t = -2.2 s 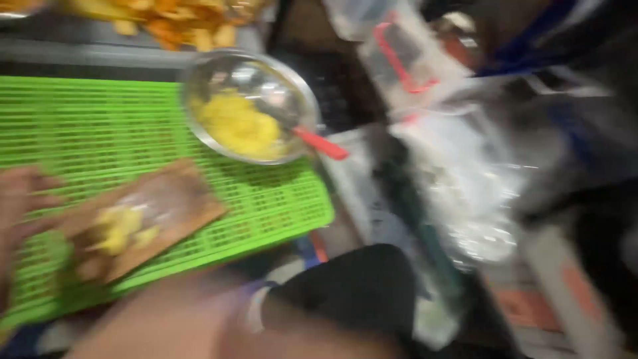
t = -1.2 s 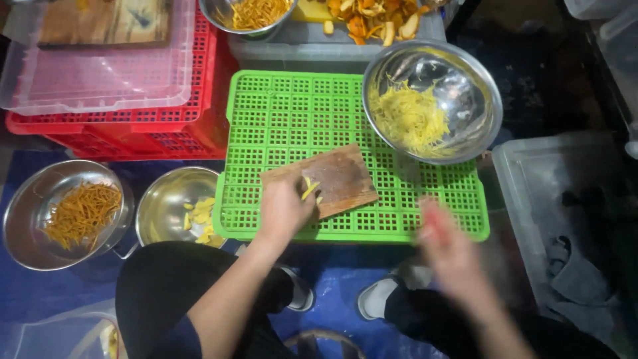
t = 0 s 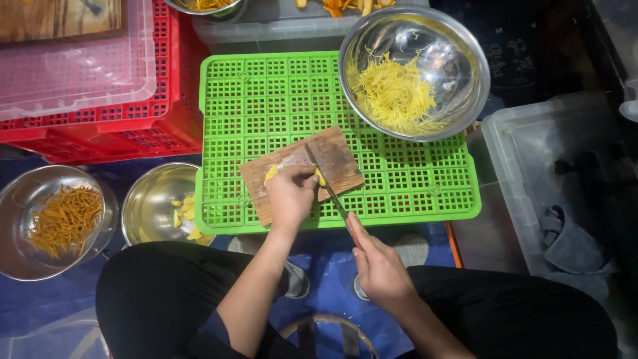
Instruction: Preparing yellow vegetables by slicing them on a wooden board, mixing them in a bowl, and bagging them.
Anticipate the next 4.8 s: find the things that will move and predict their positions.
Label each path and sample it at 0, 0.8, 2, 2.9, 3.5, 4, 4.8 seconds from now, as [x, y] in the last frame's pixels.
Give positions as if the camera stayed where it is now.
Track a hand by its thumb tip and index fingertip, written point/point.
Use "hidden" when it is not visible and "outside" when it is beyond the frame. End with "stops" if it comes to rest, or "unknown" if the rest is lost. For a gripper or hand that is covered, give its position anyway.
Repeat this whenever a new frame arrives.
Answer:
red-handled knife: [338, 204] [340, 205] [359, 211] [356, 210] [337, 209] [331, 222] [322, 208]
left hand: [315, 177]/[315, 171] [323, 182]/[318, 177] [317, 189]/[314, 185] [318, 189]/[315, 183] [317, 189]/[312, 181] stops
right hand: [357, 250]/[351, 213] [359, 251]/[352, 213] [368, 251]/[366, 217] [365, 248]/[363, 217] [350, 261]/[346, 221] [343, 280]/[340, 238] [337, 270]/[328, 224]

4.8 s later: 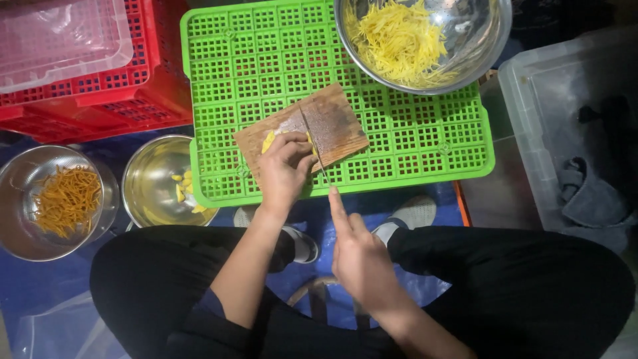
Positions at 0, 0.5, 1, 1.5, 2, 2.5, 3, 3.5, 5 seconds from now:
red-handled knife: [325, 176] [327, 181] [330, 181] [328, 177] [326, 176] [326, 172] [333, 171] [336, 166] [345, 173]
left hand: [317, 154]/[311, 151] [317, 154]/[310, 154] [317, 155]/[310, 153] [315, 154]/[310, 154] [317, 156]/[312, 150] [316, 156]/[312, 150] [319, 158]/[314, 149] [320, 152]/[315, 141] [305, 127]/[309, 120]
right hand: [344, 238]/[332, 192] [345, 245]/[335, 198] [345, 244]/[341, 195] [344, 235]/[338, 192] [346, 228]/[333, 188] [341, 220]/[331, 182] [345, 218]/[341, 174] [363, 211]/[344, 179] [393, 194]/[362, 185]

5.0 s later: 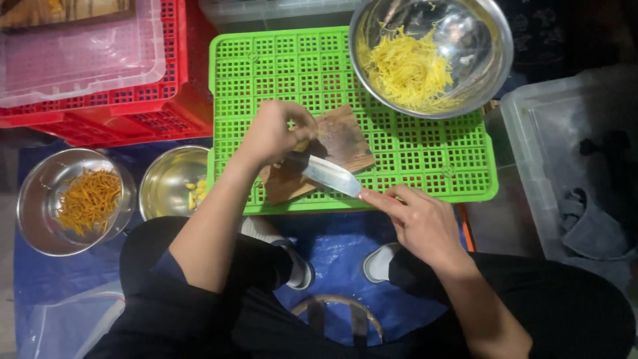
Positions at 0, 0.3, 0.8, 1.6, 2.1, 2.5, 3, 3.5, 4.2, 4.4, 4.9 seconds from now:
red-handled knife: [347, 184] [384, 152] [350, 185] [359, 198] [368, 198] [395, 186] [388, 188] [374, 193] [388, 204] stops
stack of thin yellow vegetable slices: hidden [304, 174] [304, 174] [304, 174] [297, 172] [328, 155] [320, 153] [317, 151] [332, 152] stops
left hand: [312, 140]/[316, 134] [275, 145]/[276, 140] [285, 170]/[290, 168] [278, 175]/[277, 173] [296, 175]/[289, 163] [321, 159]/[317, 157] [313, 161]/[311, 162] [316, 157]/[309, 163] [330, 156]/[324, 168] [323, 157]/[317, 169] [330, 155]/[318, 169]
right hand: [391, 206]/[362, 196] [411, 201]/[400, 172] [380, 221]/[368, 189] [391, 223]/[378, 197] [403, 224]/[390, 198] [425, 221]/[415, 191] [416, 225]/[410, 194] [401, 232]/[395, 198] [413, 247]/[410, 212] [411, 247]/[406, 211] [407, 246]/[406, 212]

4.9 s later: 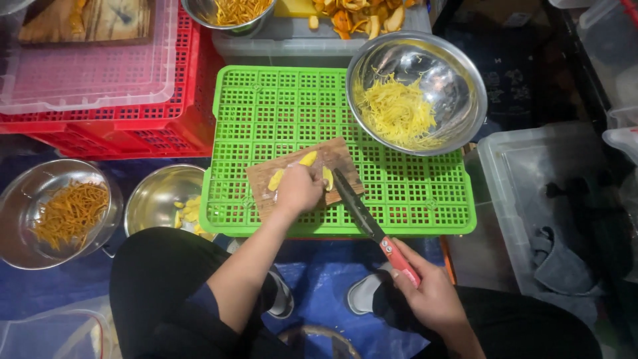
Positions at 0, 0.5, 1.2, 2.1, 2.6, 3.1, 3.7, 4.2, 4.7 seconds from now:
red-handled knife: [375, 229] [366, 225] [360, 224] [351, 224] [350, 223] [349, 222] [348, 219] [343, 204] [341, 199]
left hand: [325, 182]/[313, 193] [324, 186]/[319, 185] [323, 187]/[322, 187] [326, 191]/[318, 186] [326, 188]/[324, 186] stops
right hand: [395, 272]/[395, 239] [386, 271]/[384, 239] [376, 271]/[371, 234] [369, 268]/[362, 233] [367, 270]/[363, 234] [363, 266]/[359, 232] [362, 262]/[356, 227] [357, 246]/[352, 208] [354, 243]/[348, 206]

